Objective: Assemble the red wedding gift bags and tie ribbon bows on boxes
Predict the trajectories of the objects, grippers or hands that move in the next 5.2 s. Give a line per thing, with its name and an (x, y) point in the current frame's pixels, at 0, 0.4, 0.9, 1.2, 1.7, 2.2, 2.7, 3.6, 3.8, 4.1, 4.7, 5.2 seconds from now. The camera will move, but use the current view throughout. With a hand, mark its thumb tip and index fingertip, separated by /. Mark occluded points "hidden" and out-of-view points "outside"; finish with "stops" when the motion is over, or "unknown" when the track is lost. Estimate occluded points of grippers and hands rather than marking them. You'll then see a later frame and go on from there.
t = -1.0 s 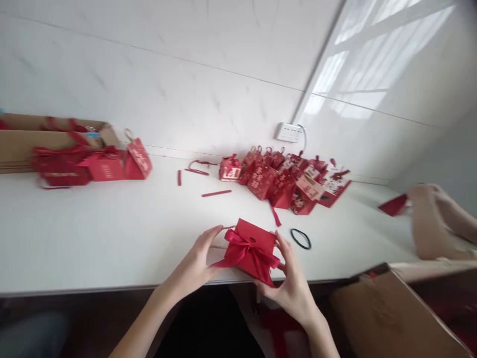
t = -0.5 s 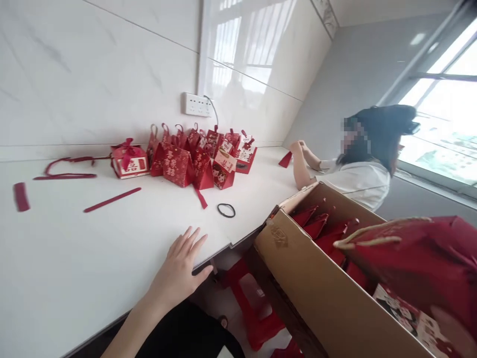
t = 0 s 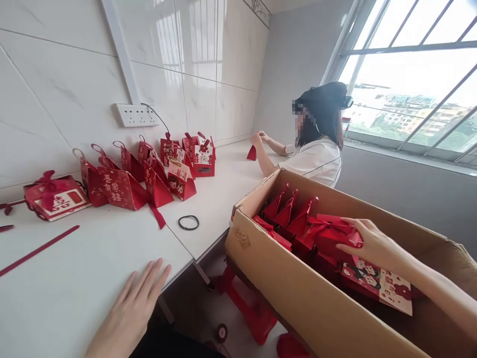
red gift box with ribbon bow and gold cord handle: (333, 240) (309, 256) hidden hidden hidden hidden hidden hidden hidden hidden hidden hidden
red gift box with gold characters and ribbon bow: hidden hidden hidden hidden hidden hidden hidden (9, 241) (51, 230) (38, 270) (38, 276) (38, 275)
left hand: (140, 305)/(172, 268) (146, 301)/(174, 265) (160, 315)/(175, 271) (112, 299)/(121, 281) unknown
right hand: (341, 236)/(345, 219) (314, 259)/(315, 248) unknown

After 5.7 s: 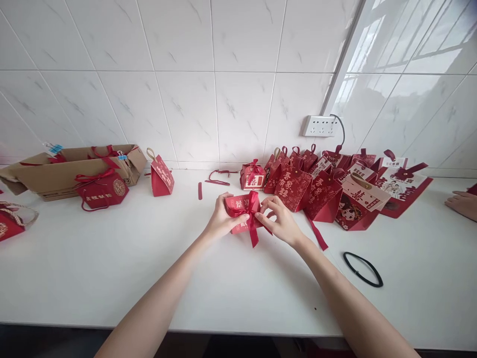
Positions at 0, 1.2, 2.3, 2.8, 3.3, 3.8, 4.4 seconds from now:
right hand: (257, 213)/(263, 217) (250, 229)/(255, 233) (261, 205)/(265, 215) (262, 204)/(265, 214) (262, 203)/(265, 212) (263, 203)/(261, 211) (266, 201)/(269, 213)

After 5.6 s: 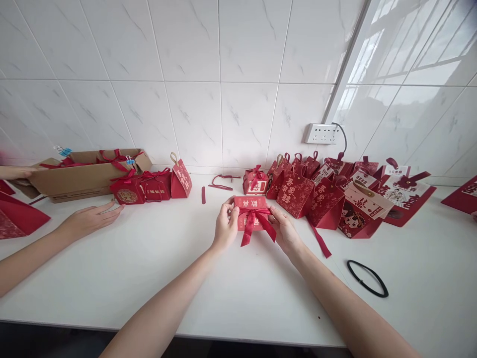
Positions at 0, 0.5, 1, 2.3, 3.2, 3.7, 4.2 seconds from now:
red gift box with gold characters and ribbon bow: (251, 214) (250, 213) (249, 214) (247, 213) (250, 215) (274, 204) (253, 216)
left hand: (238, 206)/(235, 214) (253, 217)/(235, 203) (253, 218)/(231, 196) (234, 218)/(235, 193) (235, 202)/(236, 201) (243, 211)/(247, 196) (221, 194)/(236, 197)
right hand: (270, 205)/(265, 211) (274, 206)/(266, 212) (264, 211)/(266, 217) (268, 208)/(271, 220) (260, 236)/(258, 201) (284, 199)/(257, 210) (250, 240)/(273, 194)

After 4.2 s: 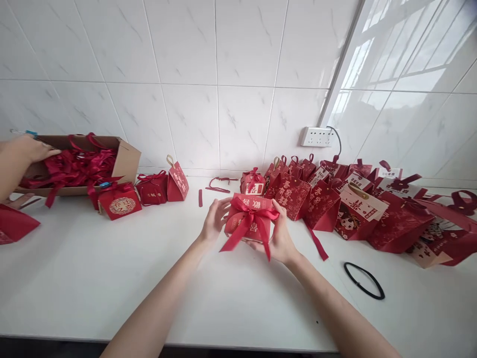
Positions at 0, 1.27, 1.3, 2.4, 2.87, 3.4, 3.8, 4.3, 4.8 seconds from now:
red gift box with gold characters and ribbon bow: (250, 219) (241, 217) (240, 218) (245, 220) (244, 220) (248, 223) (298, 249) (361, 254) (417, 279)
left hand: (217, 197)/(233, 200) (244, 220)/(229, 200) (244, 220)/(229, 200) (248, 223)/(234, 202) (248, 221)/(234, 201) (253, 220)/(238, 202) (261, 233)/(264, 218) (271, 244)/(271, 239) (272, 245)/(270, 240)
right hand: (247, 244)/(270, 197) (267, 220)/(257, 206) (273, 215)/(258, 207) (265, 213)/(269, 223) (302, 196)/(303, 193) (273, 241)/(275, 194) (308, 276)/(333, 229) (368, 285)/(431, 231) (424, 319)/outside

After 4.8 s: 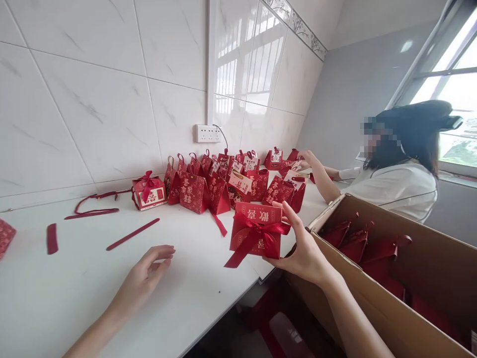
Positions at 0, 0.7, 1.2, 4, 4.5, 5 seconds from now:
red gift box with gold characters and ribbon bow: (257, 231) (258, 260) (259, 260) hidden (266, 282) (407, 260)
left hand: (172, 257)/(174, 253) (251, 258)/(232, 243) (238, 246)/(240, 250) unknown
right hand: (265, 252)/(282, 201) (259, 292)/(296, 236) (258, 294)/(293, 235) unknown

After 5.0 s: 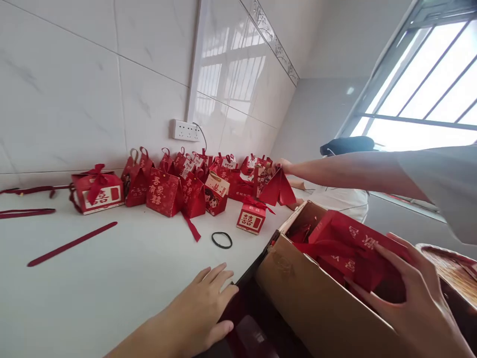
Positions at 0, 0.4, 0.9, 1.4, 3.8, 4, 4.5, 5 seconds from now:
red gift box with gold characters and ribbon bow: (350, 256) (340, 244) (342, 255) (358, 274) hidden (336, 320) hidden hidden
left hand: (224, 324)/(237, 294) (210, 321)/(229, 307) (226, 326)/(226, 311) (215, 320)/(225, 310) unknown
right hand: (363, 265)/(370, 238) (344, 262)/(354, 233) (347, 257)/(351, 236) (367, 276)/(363, 249) unknown

